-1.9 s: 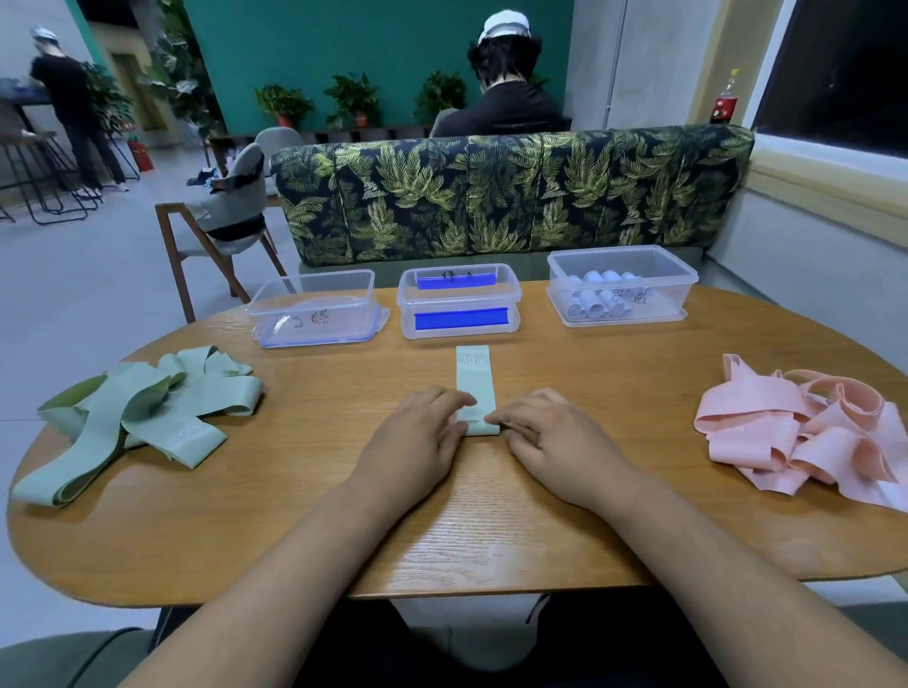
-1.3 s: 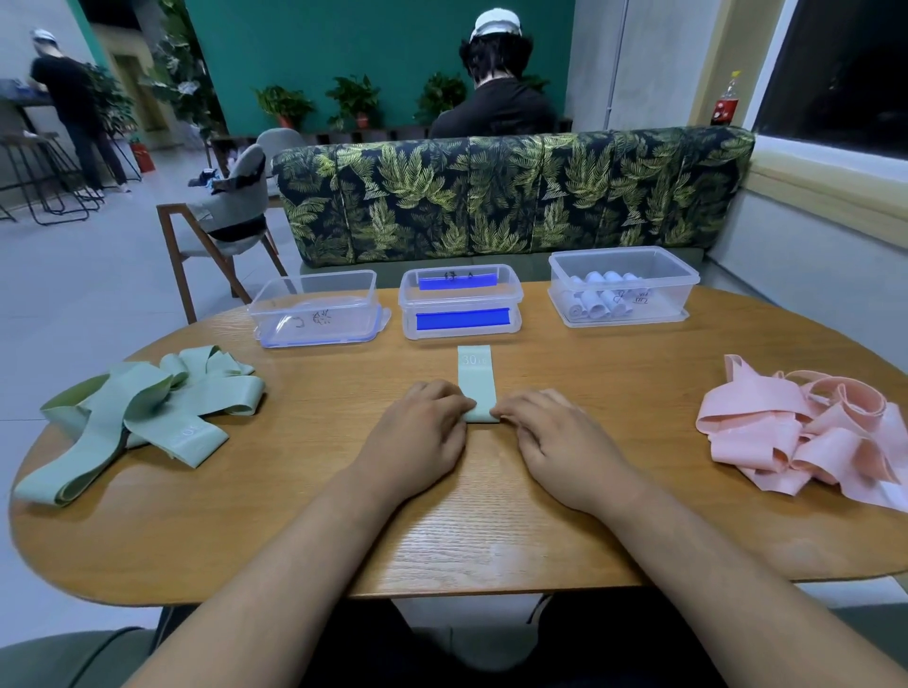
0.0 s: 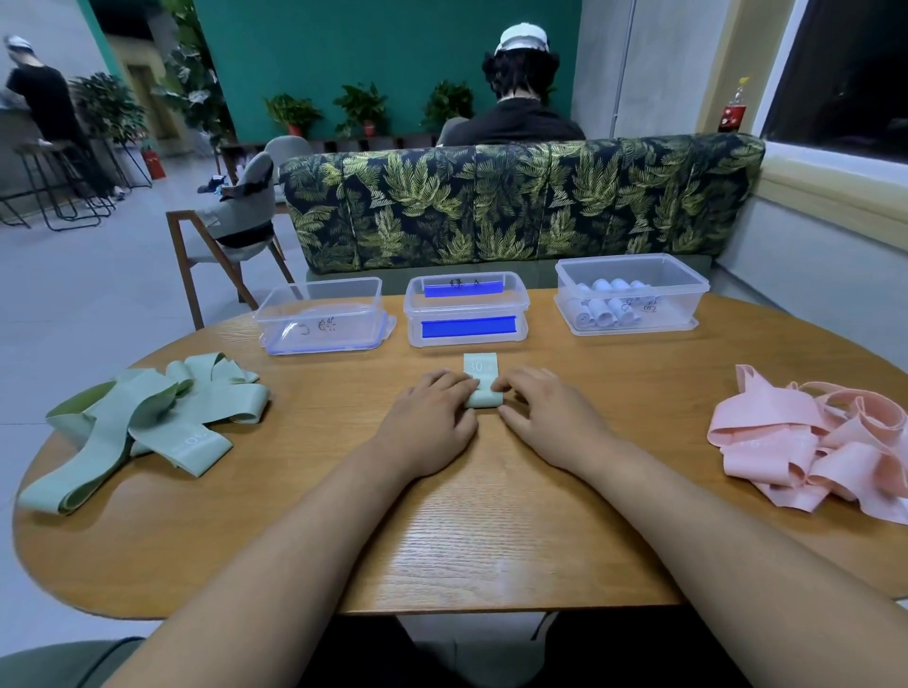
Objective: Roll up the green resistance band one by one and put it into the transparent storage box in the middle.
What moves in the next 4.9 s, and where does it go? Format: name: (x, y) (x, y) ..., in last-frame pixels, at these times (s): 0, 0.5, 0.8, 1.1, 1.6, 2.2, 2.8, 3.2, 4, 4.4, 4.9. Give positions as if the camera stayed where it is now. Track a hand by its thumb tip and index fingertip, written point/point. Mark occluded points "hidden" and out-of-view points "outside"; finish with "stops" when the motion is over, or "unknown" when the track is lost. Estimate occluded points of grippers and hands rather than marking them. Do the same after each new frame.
green resistance band: (482, 384) (483, 390) (488, 424) (490, 429) (491, 422) (495, 413) (493, 403) (493, 397) (506, 385) (498, 399) (504, 402)
left hand: (472, 409)/(476, 377) (467, 412)/(472, 398) (471, 448)/(473, 433) (473, 448)/(476, 438) (472, 426)/(479, 418) (463, 434)/(488, 409) (476, 418)/(484, 373) (479, 406)/(485, 384) (514, 426)/(501, 358) (508, 425)/(501, 370) (506, 426)/(503, 370)
right hand: (503, 410)/(496, 394) (503, 409)/(495, 396) (509, 446)/(501, 430) (509, 447)/(499, 425) (526, 444)/(500, 427) (540, 436)/(514, 420) (521, 407)/(497, 400) (500, 413)/(501, 395) (516, 390)/(493, 381) (508, 400)/(493, 392) (493, 413)/(502, 398)

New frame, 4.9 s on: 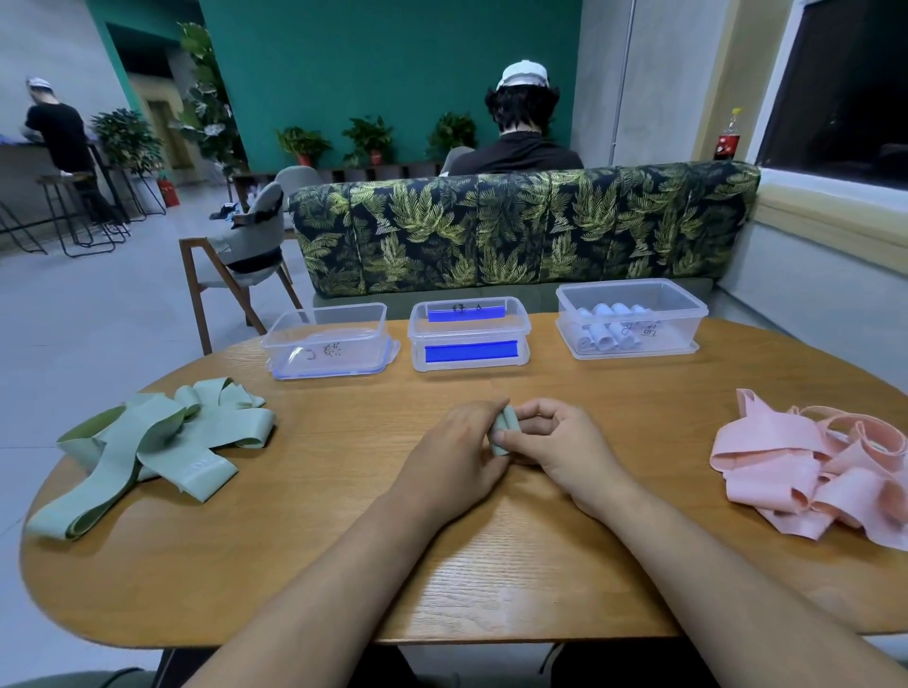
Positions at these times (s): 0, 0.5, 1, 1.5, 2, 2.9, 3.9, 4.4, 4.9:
green resistance band: (505, 427) (502, 423) (472, 373) (438, 307) (427, 328) stops
green resistance band: (186, 462) (186, 462) (186, 462) (186, 462) (186, 462) (186, 462) (209, 458) (299, 437) (473, 431)
left hand: (508, 451)/(504, 395) (502, 446)/(501, 398) (468, 403)/(457, 344) (421, 361)/(417, 322) (419, 361)/(419, 320) (378, 379)/(379, 340) (201, 480)/(193, 447) (238, 478)/(246, 457) (410, 412)/(411, 412)
right hand: (494, 438)/(503, 422) (504, 428)/(500, 413) (476, 381)/(481, 364) (443, 310)/(451, 309) (429, 330)/(439, 327) (418, 317)/(436, 333) (223, 463)/(233, 459) (388, 434)/(372, 435) (547, 418)/(542, 387)

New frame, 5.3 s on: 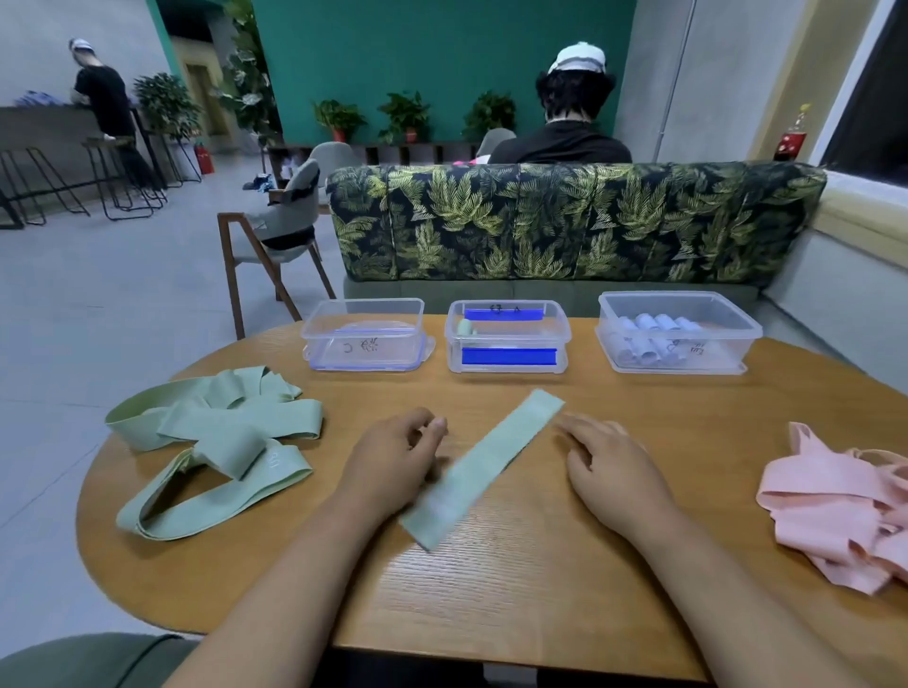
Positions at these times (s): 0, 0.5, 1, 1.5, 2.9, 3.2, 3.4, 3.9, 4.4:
green resistance band: (482, 467) (516, 488) (516, 488) (513, 492) (514, 486) stops
left hand: (436, 420)/(438, 443) (468, 469)/(473, 432) (479, 481)/(483, 439) (499, 558)/(507, 529) (524, 599)/(515, 587) (519, 584)/(508, 580) (520, 581)/(517, 569) (517, 583)/(515, 567) (513, 566)/(515, 559)
right hand: (578, 452)/(554, 427) (552, 472)/(536, 446) (542, 491)/(535, 454) (544, 552)/(531, 530) (544, 584)/(526, 589) (531, 588)/(526, 584) (534, 583)/(522, 576) (538, 569)/(526, 566) (538, 568)/(525, 559)

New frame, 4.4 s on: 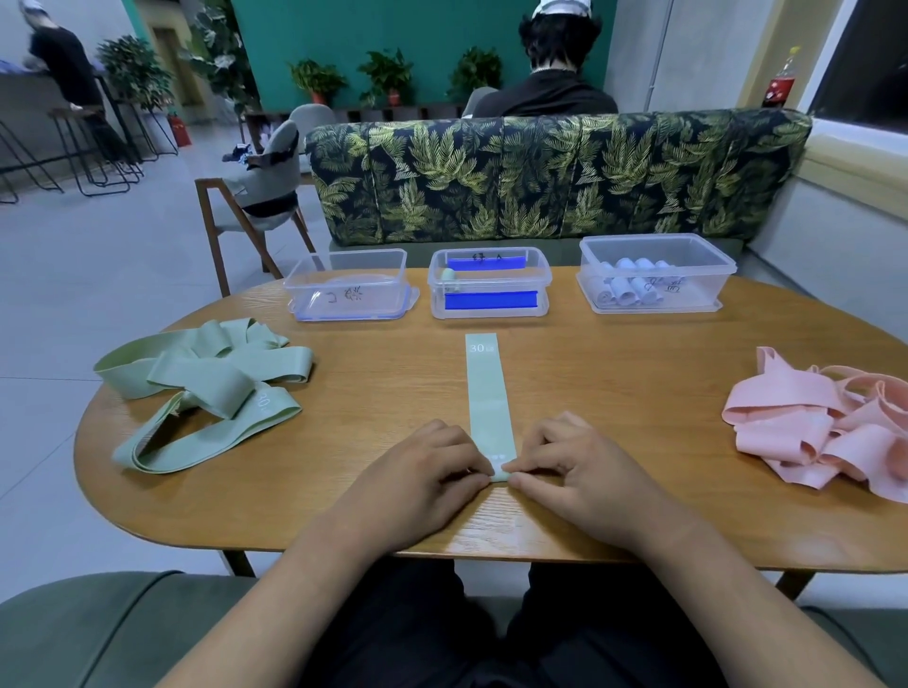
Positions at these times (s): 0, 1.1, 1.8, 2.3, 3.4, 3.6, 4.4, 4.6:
green resistance band: (488, 404) (489, 397) (488, 389) (487, 383) (485, 372) (484, 370) stops
left hand: (489, 476)/(492, 471) (478, 466)/(489, 455) (474, 463)/(487, 417) (472, 460)/(490, 432) (471, 422)/(480, 378) (465, 425)/(483, 400) (467, 405)/(481, 372) (467, 402)/(478, 357)
right hand: (512, 476)/(501, 472) (521, 461)/(499, 450) (532, 450)/(501, 429) (548, 456)/(507, 436) (535, 426)/(492, 398) (537, 417)/(487, 389) (534, 396)/(499, 381) (535, 393)/(497, 370)

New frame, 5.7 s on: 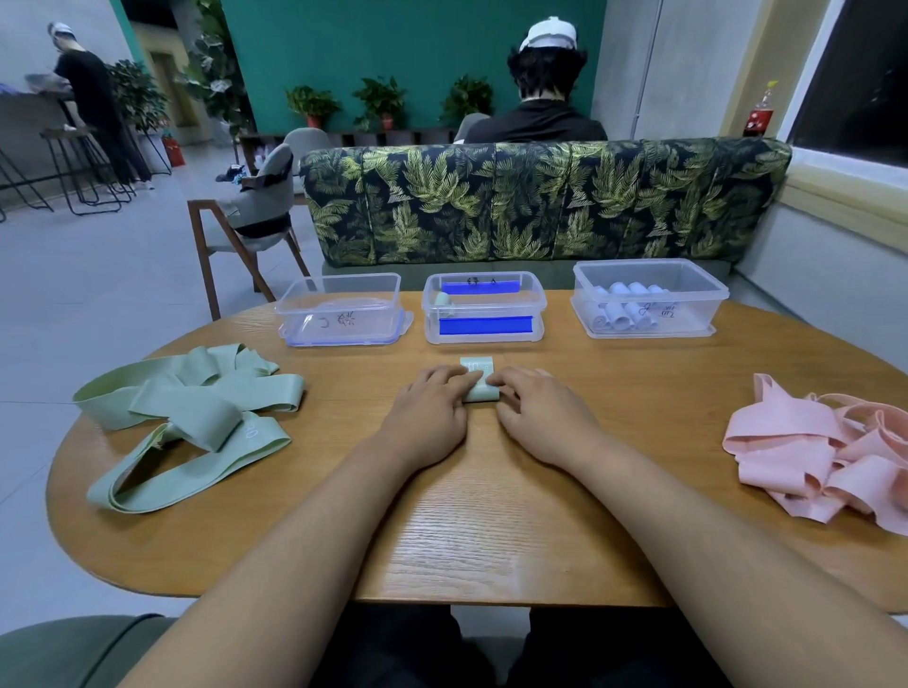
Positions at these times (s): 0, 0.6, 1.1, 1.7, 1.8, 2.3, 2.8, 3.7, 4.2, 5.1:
green resistance band: (481, 380) (481, 373) (474, 369) (476, 360) (478, 358) (481, 339) (478, 349) (475, 355) (471, 357) (465, 280)
left hand: (457, 403)/(477, 368) (456, 395)/(473, 369) (450, 386)/(455, 351) (465, 363)/(484, 342) (465, 358)/(479, 338) (463, 326)/(474, 323) (484, 361)/(472, 329) (487, 365)/(475, 332) (482, 367)/(473, 336) (447, 347)/(424, 295)
right hand: (505, 403)/(489, 385) (498, 394)/(491, 362) (503, 389)/(479, 360) (479, 364)/(479, 344) (477, 362)/(474, 342) (477, 347)/(476, 329) (488, 334)/(459, 342) (482, 335)/(460, 355) (468, 342)/(468, 348) (466, 276)/(478, 278)

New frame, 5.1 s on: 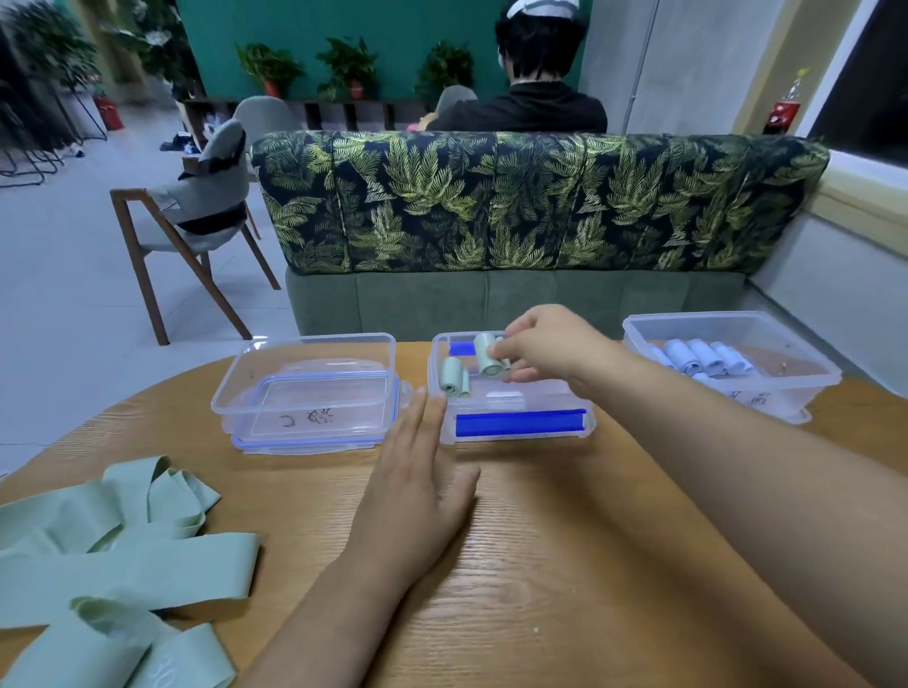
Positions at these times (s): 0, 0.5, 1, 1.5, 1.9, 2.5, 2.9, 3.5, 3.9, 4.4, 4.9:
green resistance band: (490, 353) (479, 376) stops
green resistance band: (130, 576) (130, 576) (130, 576) (130, 576) (130, 576) (187, 566) (437, 558) (578, 560) (562, 571) (513, 607) (534, 567)
left hand: (472, 468)/(437, 390) (469, 472)/(443, 390) (470, 473)/(442, 391) (434, 479)/(425, 421) (282, 652)/(286, 652) (263, 677)/(263, 673) (377, 641)/(381, 606) (436, 580)/(452, 580) (403, 568)/(401, 603) (387, 592)/(422, 569) (432, 585)/(409, 551)
right hand: (494, 353)/(508, 351) (477, 373)/(493, 368) (484, 371)/(492, 375) (486, 372)/(496, 395) (317, 535)/(311, 530) (291, 576)/(284, 542) (532, 546)/(516, 511) (696, 533)/(683, 498) (700, 529)/(674, 543) (631, 605)/(631, 559) (688, 528)/(662, 504)

